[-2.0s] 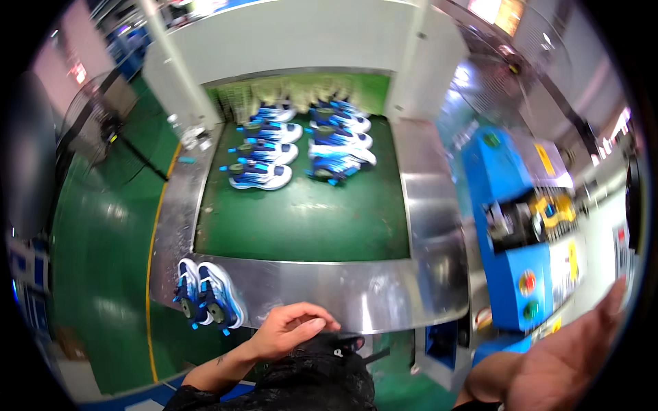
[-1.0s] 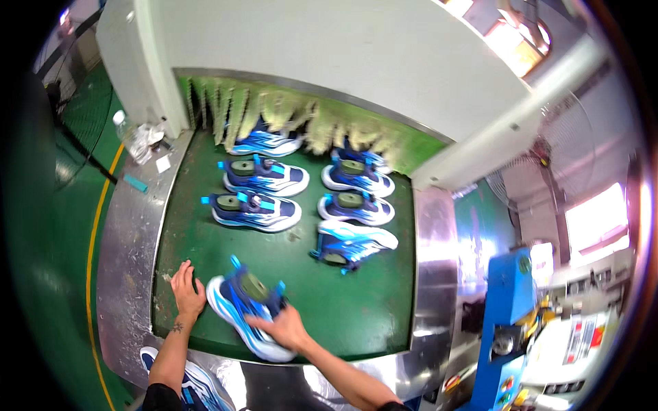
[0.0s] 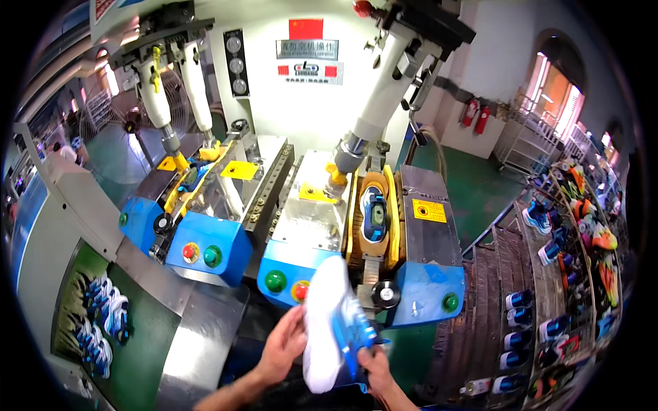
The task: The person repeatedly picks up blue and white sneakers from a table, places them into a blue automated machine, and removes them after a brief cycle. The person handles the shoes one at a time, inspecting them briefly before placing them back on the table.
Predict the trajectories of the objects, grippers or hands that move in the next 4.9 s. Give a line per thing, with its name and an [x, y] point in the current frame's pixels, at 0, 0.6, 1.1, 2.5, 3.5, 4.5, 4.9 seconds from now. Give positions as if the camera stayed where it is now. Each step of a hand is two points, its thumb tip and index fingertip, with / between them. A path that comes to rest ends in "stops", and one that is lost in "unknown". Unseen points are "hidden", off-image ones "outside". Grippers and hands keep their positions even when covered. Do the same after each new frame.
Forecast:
blue and white sneaker: [337, 325] [421, 312] [383, 205] [335, 216] [335, 216] [335, 216] hidden
blue and white sneaker: [373, 214] [368, 212] [244, 330] [185, 371] [187, 353] stops
blue and white sneaker: [117, 316] [117, 316] [117, 316] [117, 316] [126, 335] [186, 284] [196, 247]
blue and white sneaker: [189, 179] [189, 179] [189, 179] [189, 179] [189, 179] [189, 179] [217, 185]
left hand: [304, 335]/[295, 303] [381, 206]/[365, 190] [227, 352]/[222, 332] [195, 374]/[176, 373] [143, 383]/[136, 382] [162, 243]/[159, 237] [223, 187]/[217, 181]
right hand: [355, 356]/[355, 339] [419, 359]/[424, 346] [389, 207]/[395, 205] [224, 381]/[221, 377] [138, 328]/[146, 335] [206, 310]/[212, 293] [201, 283]/[222, 262]

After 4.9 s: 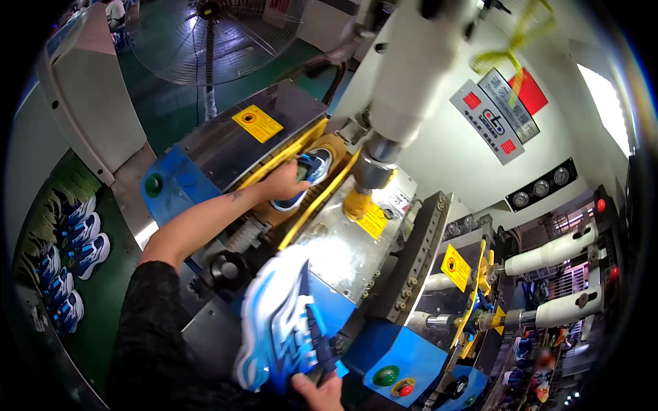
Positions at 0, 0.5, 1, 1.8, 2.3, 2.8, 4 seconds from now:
blue and white sneaker: [183, 362] [183, 362] [183, 362] [183, 362] [183, 362] outside hidden
blue and white sneaker: [285, 324] [301, 184] [298, 179] [289, 187] stops
blue and white sneaker: [303, 177] [139, 215] [132, 282] [172, 404] [155, 389] [140, 392] hidden
left hand: [309, 182]/[297, 160] [108, 252]/[121, 232] [117, 306]/[116, 287] outside/[163, 395] [175, 397]/[150, 386] [134, 389]/[128, 366] outside
right hand: [288, 377]/[312, 342] [318, 180]/[316, 180] [301, 162]/[326, 154] [260, 399]/[260, 383] [207, 393]/[218, 361] outside/[206, 409] outside

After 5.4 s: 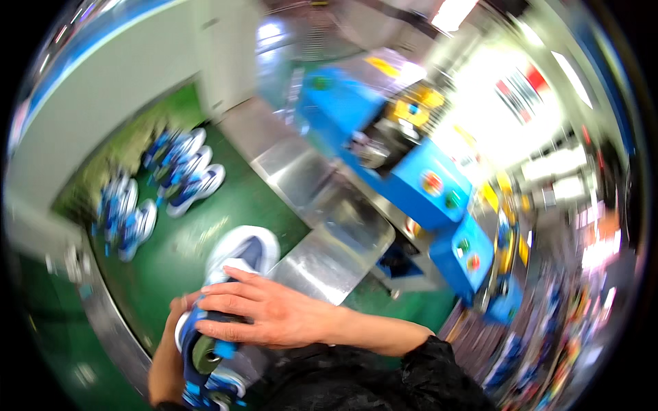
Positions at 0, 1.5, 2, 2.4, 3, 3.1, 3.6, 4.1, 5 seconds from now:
blue and white sneaker: [505, 236] [551, 244] [391, 321] [422, 289] [394, 332] [355, 332] [314, 306] stops
blue and white sneaker: [224, 303] [527, 263] [510, 222] [530, 226] [542, 251] stops
blue and white sneaker: [195, 189] [195, 189] [195, 189] [195, 189] [195, 189] [195, 189] [195, 189] [197, 208] [396, 325]
left hand: [184, 293]/[224, 292] [518, 257]/[501, 243] [363, 353]/[352, 343] [392, 299]/[377, 290] [379, 347]/[362, 333] [348, 347]/[321, 337] [266, 309]/[248, 294] [149, 301]/[140, 292] [386, 328]/[369, 300]
right hand: [253, 343]/[216, 315] [529, 276]/[522, 274] [497, 224]/[507, 220] [512, 230]/[525, 225] [412, 320]/[414, 309] [396, 352]/[394, 346] [324, 297]/[320, 267] [211, 221]/[206, 198] [410, 350]/[405, 321]

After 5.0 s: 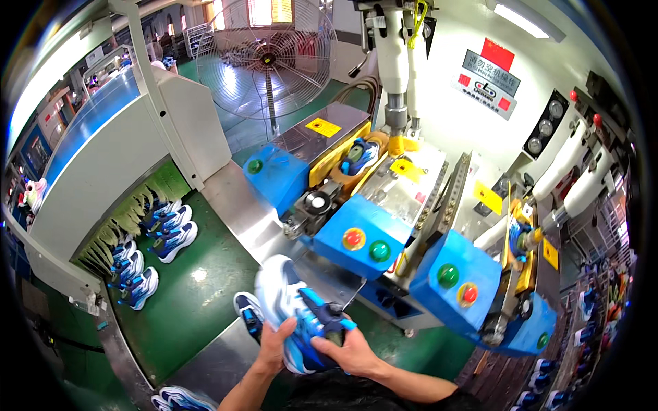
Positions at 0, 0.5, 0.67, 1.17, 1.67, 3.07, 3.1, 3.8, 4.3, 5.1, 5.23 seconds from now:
blue and white sneaker: [359, 157] [368, 160] [369, 155] [228, 217] [244, 228] [174, 337] [176, 335] hidden hidden hidden hidden
blue and white sneaker: [298, 316] [354, 243] [375, 242] [376, 157] [366, 152] hidden hidden hidden hidden hidden hidden
blue and white sneaker: [140, 289] [140, 289] [140, 289] [140, 289] [140, 289] [140, 289] [140, 289] [140, 289] [140, 289] [140, 289] [161, 244]
left hand: [293, 320]/[287, 299] [363, 166]/[355, 151] [366, 150]/[361, 146] [196, 241]/[204, 237] [213, 253]/[223, 245] [165, 311]/[182, 315] [165, 309]/[181, 313] unknown
right hand: [314, 340]/[316, 315] [358, 295]/[378, 262] [375, 278]/[393, 261] [375, 150]/[384, 145] [365, 148]/[381, 140] [261, 315]/[279, 305] [260, 314]/[278, 307] unknown

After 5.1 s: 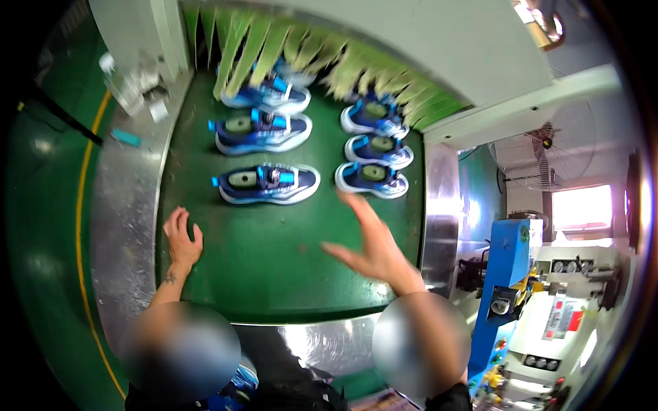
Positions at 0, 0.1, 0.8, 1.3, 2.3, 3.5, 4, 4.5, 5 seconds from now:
blue and white sneaker: hidden hidden hidden outside outside [414, 394] [398, 390] [387, 344] [387, 344]
blue and white sneaker: [268, 184] [295, 177] [379, 367] outside outside [478, 404] stops
blue and white sneaker: [371, 180] [371, 180] [371, 180] [371, 180] [371, 180] [371, 180] [371, 180] [371, 180] [384, 205]
left hand: [193, 226]/[186, 212] [213, 219]/[209, 204] [355, 314]/[354, 310] outside/[434, 403] outside/[471, 410] [405, 390]/[399, 378] [381, 389]/[374, 369] [320, 299]/[306, 276] [240, 233]/[235, 215]
right hand: [329, 249]/[345, 192] [293, 198]/[298, 162] outside outside outside [462, 376]/[471, 370] outside/[400, 408] [410, 357]/[421, 345] [381, 220]/[393, 202]

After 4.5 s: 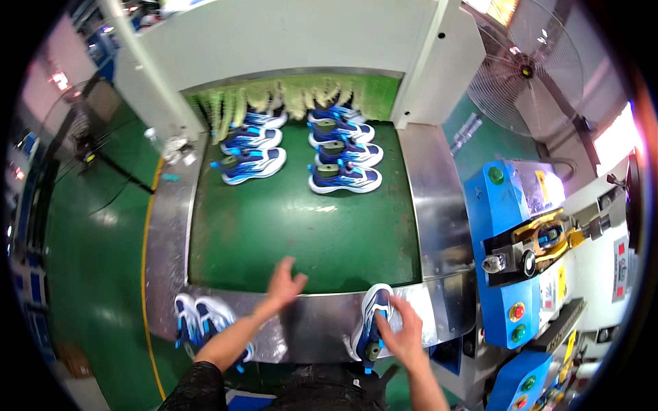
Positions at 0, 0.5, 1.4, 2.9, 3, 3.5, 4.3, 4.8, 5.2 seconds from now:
blue and white sneaker: [373, 323] [373, 323] [373, 323] [373, 323] [373, 323] [373, 323] [373, 323] outside outside
blue and white sneaker: [549, 237] [549, 237] [549, 237] [401, 208] [439, 211] [472, 276] [370, 385] outside hidden
blue and white sneaker: [344, 179] [333, 177] [469, 353] [533, 233] [537, 239] [559, 247] [559, 247] hidden hidden
left hand: [304, 277]/[289, 259] [232, 232]/[227, 219] [455, 365]/[457, 330] [397, 221]/[383, 209] [425, 240]/[419, 208] [448, 289]/[448, 275] [364, 348]/[371, 345] [378, 381]/[379, 378] unknown
right hand: [380, 316]/[388, 297] [337, 191]/[341, 172] [449, 384]/[467, 356] [536, 224]/[545, 234] [540, 229]/[547, 241] [490, 334]/[515, 318] [376, 360]/[414, 347] outside unknown

